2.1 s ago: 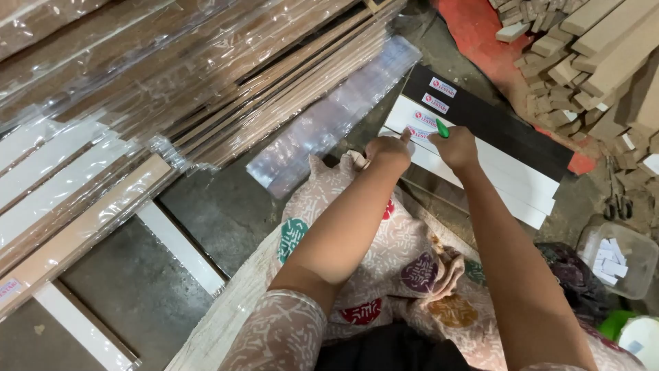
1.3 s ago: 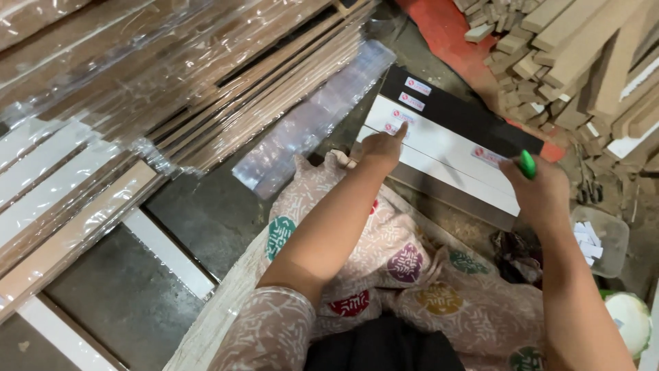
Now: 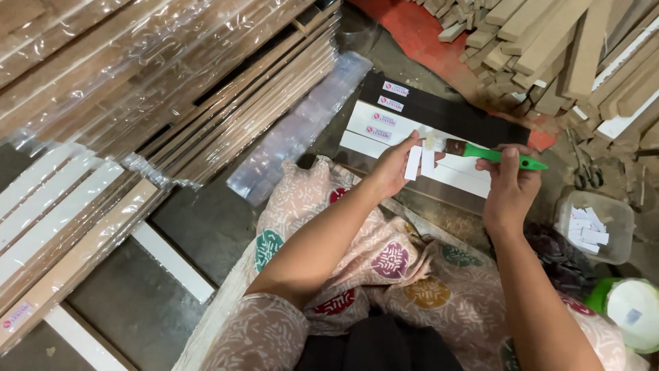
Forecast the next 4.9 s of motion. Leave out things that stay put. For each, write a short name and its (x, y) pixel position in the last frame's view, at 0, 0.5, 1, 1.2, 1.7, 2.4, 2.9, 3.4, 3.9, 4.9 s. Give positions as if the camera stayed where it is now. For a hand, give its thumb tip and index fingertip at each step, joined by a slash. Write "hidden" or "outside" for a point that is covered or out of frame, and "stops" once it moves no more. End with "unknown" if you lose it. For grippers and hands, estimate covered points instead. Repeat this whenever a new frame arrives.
green-handled glue brush: (482, 153) (474, 167) (445, 188) (437, 171) (404, 137) (425, 131) (532, 174) (514, 165) (509, 164) (486, 172)
small printed paper label: (427, 162) (418, 147) (419, 138) (397, 136) (378, 141) (371, 142) stops
bunch of white paper labels: (413, 164) (408, 156) (407, 156) hidden hidden hidden (421, 146) (438, 171) (435, 167) (432, 170)
left hand: (418, 131)/(435, 141) (413, 131)/(427, 128) (417, 124)/(432, 120) (362, 97)/(375, 92) (367, 135)/(351, 122) (358, 136)/(341, 122) (428, 138)/(422, 133) (452, 160)/(439, 149) (444, 143)/(445, 145) (438, 144)/(435, 147)
right hand: (513, 153)/(506, 150) (498, 156)/(488, 160) (436, 143)/(428, 155) (410, 140)/(420, 150) (387, 143)/(398, 151) (410, 130)/(423, 132) (567, 176)/(558, 168) (547, 170)/(537, 160) (534, 169)/(529, 158) (503, 175)/(498, 167)

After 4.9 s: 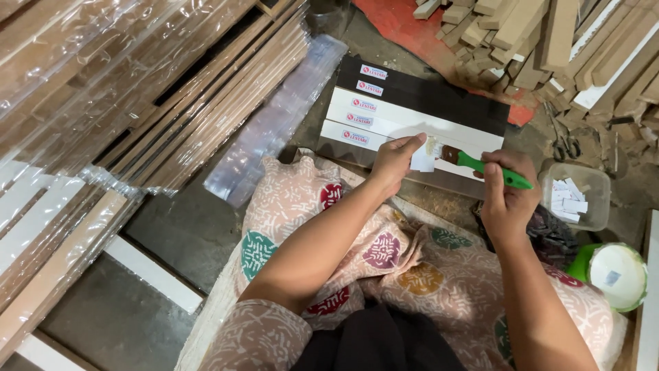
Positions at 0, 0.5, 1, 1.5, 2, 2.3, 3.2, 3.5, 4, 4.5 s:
green-handled glue brush: (476, 164) (472, 174) (441, 183) (442, 183) (392, 143) (386, 146) (377, 151) (383, 148) (380, 151) (497, 153)
small printed paper label: (428, 155) (422, 142) (427, 132) (419, 147) (355, 145) (355, 151) stops
bunch of white paper labels: (419, 161) (411, 146) (418, 134) (418, 131) hidden hidden hidden hidden hidden hidden
left hand: (424, 135)/(420, 137) (423, 120)/(423, 124) (424, 114)/(429, 112) (419, 116)/(435, 116) (336, 125)/(327, 108) (335, 141)/(336, 142) (334, 136)/(332, 141) (336, 140)/(332, 141) (335, 139)/(331, 141) (327, 131)/(324, 136)
right hand: (494, 166)/(488, 157) (490, 162)/(479, 162) (438, 138)/(427, 151) (431, 149)/(433, 159) (372, 149)/(377, 152) (372, 154)/(379, 156) (364, 160)/(374, 162) (368, 153)/(382, 152) (364, 156)/(380, 150) (502, 165)/(509, 155)

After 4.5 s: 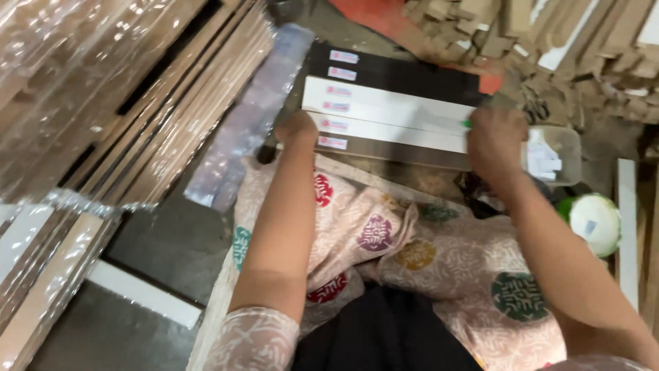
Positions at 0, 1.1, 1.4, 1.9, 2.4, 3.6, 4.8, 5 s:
green-handled glue brush: (471, 124) (604, 241) stops
small printed paper label: (333, 142) (333, 142) (333, 142) (333, 142) hidden hidden (447, 70) (449, 79)
brown wooden strip: (391, 151) (391, 151) (391, 151) (391, 151) (391, 151) (389, 155) (497, 155) (504, 164)
clear plastic sleeve: hidden hidden hidden hidden hidden (246, 131) (318, 63) (328, 61)
left hand: (303, 123)/(301, 129) (419, 189)/(419, 158) (428, 187)/(420, 150) (368, 143)/(364, 121) (379, 128)/(341, 106) (203, 202)/(193, 182) (332, 61)/(318, 32) (345, 61)/(326, 31)
right hand: (476, 135)/(482, 124) (466, 182)/(466, 169) (429, 178)/(427, 168) (566, 127)/(578, 131) (543, 126)/(534, 129) (440, 164)/(441, 149) (499, 190)/(521, 161) (506, 198)/(526, 164)

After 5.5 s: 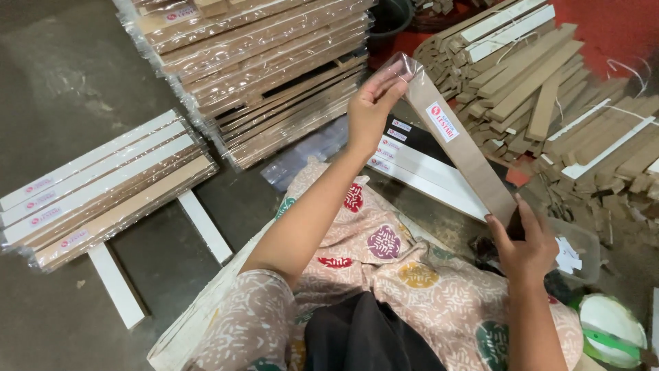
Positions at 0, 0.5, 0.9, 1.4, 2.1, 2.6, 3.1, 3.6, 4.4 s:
small printed paper label: (442, 122) (437, 128) (466, 164) (532, 203) (541, 194) (488, 157) (239, 194) (76, 247) (71, 235)
brown wooden strip: (465, 158) (459, 162) (455, 187) (502, 214) (509, 211) (472, 185) (297, 202) (154, 211) (127, 209)
clear plastic sleeve: (393, 77) (398, 89) (478, 117) (625, 141) (558, 188) (472, 185) (296, 202) (153, 211) (127, 209)
left hand: (405, 86)/(399, 64) (422, 112)/(406, 69) (480, 148)/(472, 104) (482, 209)/(508, 198) (488, 225)/(487, 217) (459, 208)/(464, 199) (311, 233)/(315, 207) (162, 219)/(156, 196) (212, 194)/(217, 176)
right hand: (490, 217)/(519, 195) (477, 211)/(503, 197) (463, 191)/(467, 176) (643, 122)/(625, 120) (646, 145)/(599, 130) (470, 187)/(500, 160) (364, 232)/(355, 197) (350, 192)/(347, 176) (447, 189)/(465, 201)

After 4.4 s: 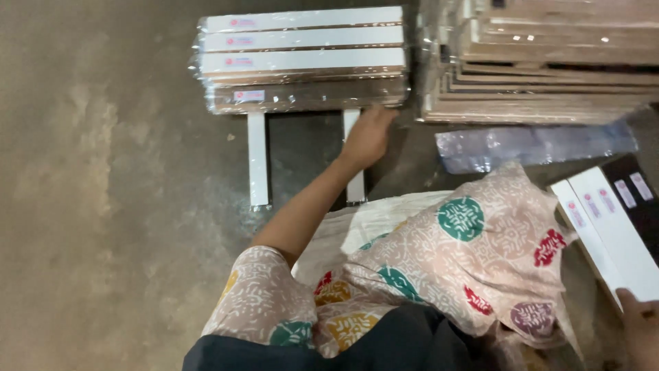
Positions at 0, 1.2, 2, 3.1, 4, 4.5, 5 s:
small printed paper label: (576, 213) (586, 231) outside outside outside outside outside
white-faced wooden strip: (599, 258) (617, 290) outside outside outside outside outside
clear plastic sleeve: hidden (637, 158) outside outside outside outside outside
left hand: (380, 131)/(398, 114) (648, 146)/outside outside outside outside outside outside
right hand: (621, 285)/(631, 312) (624, 364)/outside outside outside outside outside outside

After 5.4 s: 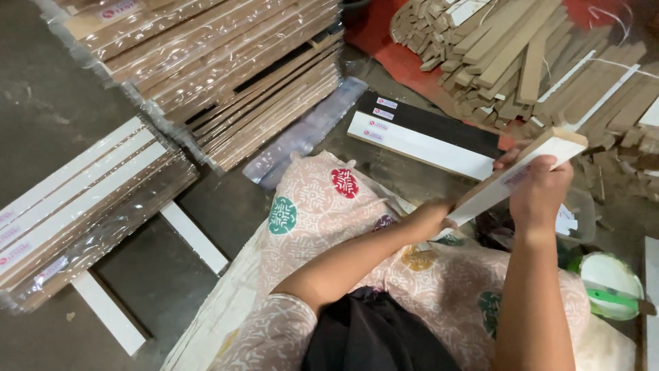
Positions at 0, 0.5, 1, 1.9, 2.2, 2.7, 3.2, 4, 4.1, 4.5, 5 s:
small printed paper label: (518, 177) (289, 146) (133, 255) (39, 274) stops
white-faced wooden strip: (496, 190) (337, 170) (218, 221) (92, 232) stops
white-faced wooden strip: (420, 153) (420, 153) (420, 153) (420, 153) (423, 152) (417, 156) (445, 131) (464, 151) (463, 153) (456, 152) (470, 181)
clear plastic sleeve: (496, 190) (337, 170) (218, 221) (92, 232) stops
clear plastic sleeve: hidden hidden hidden hidden hidden (300, 138) (337, 82) (374, 63) (374, 63) (371, 71) (507, 123)
left hand: (462, 224)/(467, 207) (380, 227)/(383, 228) (208, 237)/(201, 210) (249, 196)/(246, 187) (257, 183)/(261, 164) (283, 157)/(268, 166) (344, 80)/(338, 62) (392, 74)/(361, 30) (391, 73)/(352, 30) (404, 100)/(389, 51) (496, 166)/(490, 144)
right hand: (557, 151)/(512, 161) (405, 206)/(409, 177) (320, 202)/(313, 174) (428, 174)/(441, 168) (442, 173)/(446, 155) (459, 189)/(457, 165) (470, 197)/(485, 166) (482, 204)/(502, 171) (484, 202)/(506, 172) (475, 198)/(494, 169) (517, 172)/(506, 137)

